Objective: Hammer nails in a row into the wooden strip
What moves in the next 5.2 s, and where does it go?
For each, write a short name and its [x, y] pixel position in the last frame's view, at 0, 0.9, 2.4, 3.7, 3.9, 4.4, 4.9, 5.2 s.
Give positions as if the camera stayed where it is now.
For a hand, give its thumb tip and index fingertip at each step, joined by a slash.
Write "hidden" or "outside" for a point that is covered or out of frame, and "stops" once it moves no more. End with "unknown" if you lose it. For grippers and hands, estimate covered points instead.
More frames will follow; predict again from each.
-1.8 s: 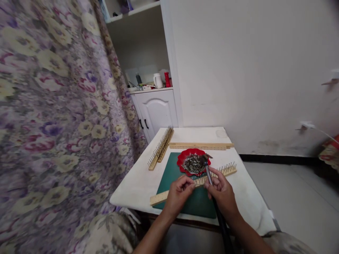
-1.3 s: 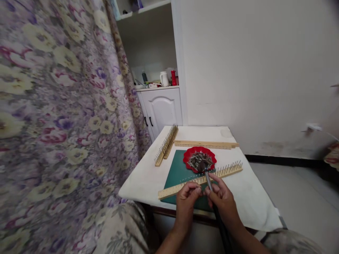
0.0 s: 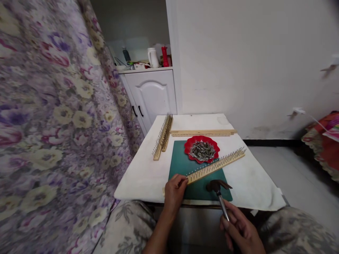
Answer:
claw hammer with black grip: [225, 212] [201, 198] [206, 197] [224, 171] [227, 169] [224, 171] [223, 176] [224, 175]
small steel nail: hidden hidden hidden hidden hidden [191, 148] [180, 162] [176, 167]
left hand: [187, 179]/[189, 183] [186, 181]/[188, 185] [186, 182]/[188, 184] [192, 152]/[192, 154] [192, 151]/[192, 153] [191, 149]/[190, 150] [180, 161]/[180, 159] [177, 171]/[179, 172]
right hand: [225, 217]/[220, 200] [199, 201]/[195, 187] [205, 200]/[202, 186] [223, 171]/[220, 163] [226, 170]/[222, 161] [222, 172]/[218, 164] [220, 175]/[217, 166] [220, 175]/[218, 164]

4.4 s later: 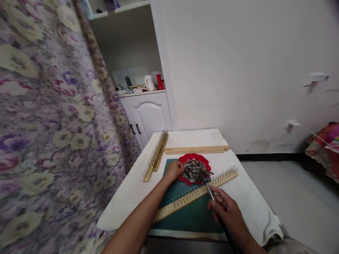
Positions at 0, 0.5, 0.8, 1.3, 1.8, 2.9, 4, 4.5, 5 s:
claw hammer with black grip: [213, 198] [213, 204] [213, 202] [204, 214] [207, 212] [204, 216] [179, 226] [178, 226] [198, 204]
small steel nail: [184, 169] [169, 186] [165, 193] [196, 222] [197, 219] [172, 205] stops
left hand: [184, 170]/[182, 171] [168, 185]/[170, 183] [164, 198]/[168, 197] [193, 225]/[197, 228] [196, 222]/[196, 223] [170, 204]/[172, 207] [170, 206]/[170, 213] [170, 206]/[170, 212] [169, 208]/[172, 208]
right hand: [210, 199]/[208, 188] [209, 202]/[208, 191] [208, 203]/[208, 188] [198, 221]/[199, 199] [201, 217]/[202, 197] [199, 222]/[200, 202] [175, 228]/[174, 211] [175, 229]/[174, 213] [195, 206]/[194, 191]

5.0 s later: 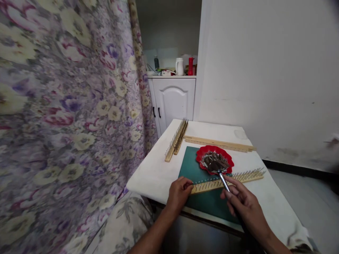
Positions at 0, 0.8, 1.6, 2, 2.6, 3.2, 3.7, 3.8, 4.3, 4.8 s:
claw hammer with black grip: [228, 189] [243, 189] [244, 188] [247, 189] [236, 200] [234, 204] [237, 203] [236, 203] [232, 203] [224, 208]
small steel nail: hidden hidden hidden [207, 155] [224, 207] [223, 211] [195, 195] [192, 190] [195, 187] [195, 188]
left hand: [191, 186]/[193, 186] [206, 160]/[206, 163] [206, 163]/[205, 166] [205, 158]/[207, 160] [221, 210]/[223, 217] [223, 215]/[225, 221] [196, 198]/[196, 200] [193, 191]/[191, 193] [194, 188]/[194, 190] [194, 189]/[194, 191]
right hand: [226, 190]/[223, 177] [243, 188]/[238, 176] [244, 188]/[239, 177] [243, 187]/[241, 173] [231, 204]/[228, 184] [228, 208]/[228, 187] [234, 205]/[231, 189] [233, 204]/[230, 188] [229, 205]/[226, 190] [223, 209]/[218, 194]

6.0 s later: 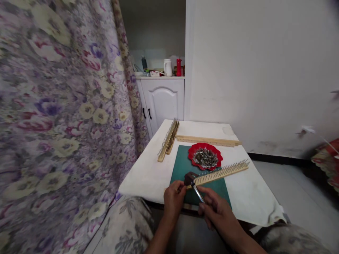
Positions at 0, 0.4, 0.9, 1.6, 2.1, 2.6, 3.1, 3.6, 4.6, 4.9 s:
claw hammer with black grip: [202, 200] [234, 181] [239, 180] [244, 177] [243, 179] [240, 179] [238, 179] [237, 180] [238, 184] [237, 188]
small steel nail: hidden hidden hidden hidden hidden hidden hidden hidden [195, 156] [183, 177]
left hand: [184, 187]/[186, 189] [180, 182]/[181, 183] [199, 159]/[203, 161] [209, 155]/[210, 157] [201, 161]/[203, 158] [199, 154]/[200, 155] [201, 154]/[204, 156] [198, 158]/[201, 160] [195, 158]/[195, 160] [184, 175]/[181, 176]
right hand: [200, 202]/[196, 189] [232, 179]/[230, 168] [239, 178]/[235, 170] [243, 176]/[239, 169] [243, 177]/[238, 169] [241, 177]/[236, 170] [237, 178]/[233, 171] [236, 179]/[232, 171] [237, 183]/[233, 172] [235, 186]/[232, 174]

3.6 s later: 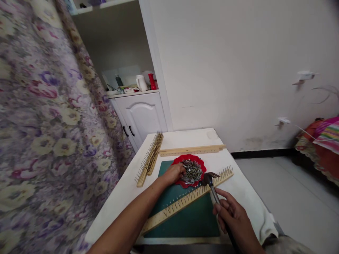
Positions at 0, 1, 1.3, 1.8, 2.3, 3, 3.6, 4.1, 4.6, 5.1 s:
claw hammer with black grip: [218, 201] [219, 206] [218, 212] [213, 214] [212, 217] [181, 235] [170, 239] [171, 238] [199, 212] [215, 204]
small steel nail: hidden [174, 178] [160, 208] [161, 213] [163, 214] stops
left hand: [181, 176]/[185, 177] [172, 181]/[173, 182] [161, 206]/[158, 206] [159, 214]/[162, 214] [161, 214]/[165, 216] [162, 215]/[165, 218] [162, 216]/[164, 220] [161, 216]/[164, 221] [162, 217]/[165, 216] [162, 225]/[164, 215]
right hand: [216, 201]/[213, 189] [215, 207]/[214, 190] [214, 211]/[212, 193] [210, 217]/[209, 197] [208, 219]/[208, 199] [178, 239]/[177, 219] [166, 242]/[166, 222] [167, 243]/[166, 223] [196, 215]/[194, 196] [213, 203]/[211, 187]

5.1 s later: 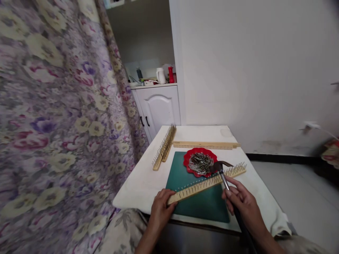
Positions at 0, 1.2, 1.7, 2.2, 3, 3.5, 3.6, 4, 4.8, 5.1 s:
claw hammer with black grip: [228, 190] [232, 185] [231, 186] [229, 192] [225, 198] [224, 198] [224, 198] [213, 205] [193, 214] [193, 213]
small steel nail: hidden hidden hidden [179, 168] [177, 195] [179, 195] [179, 195] [180, 195] [181, 198] [181, 198]
left hand: [175, 202]/[177, 194] [191, 163]/[193, 166] [191, 163]/[192, 165] [178, 169]/[178, 169] [177, 196]/[177, 199] [178, 196]/[179, 198] [178, 196]/[179, 198] [179, 196]/[180, 199] stops
right hand: [227, 188]/[225, 176] [231, 185]/[228, 174] [230, 185]/[227, 173] [225, 190]/[224, 176] [221, 195]/[219, 180] [220, 195]/[218, 181] [220, 196]/[218, 181] [211, 207]/[207, 191] [191, 218]/[187, 202] [191, 217]/[186, 202]

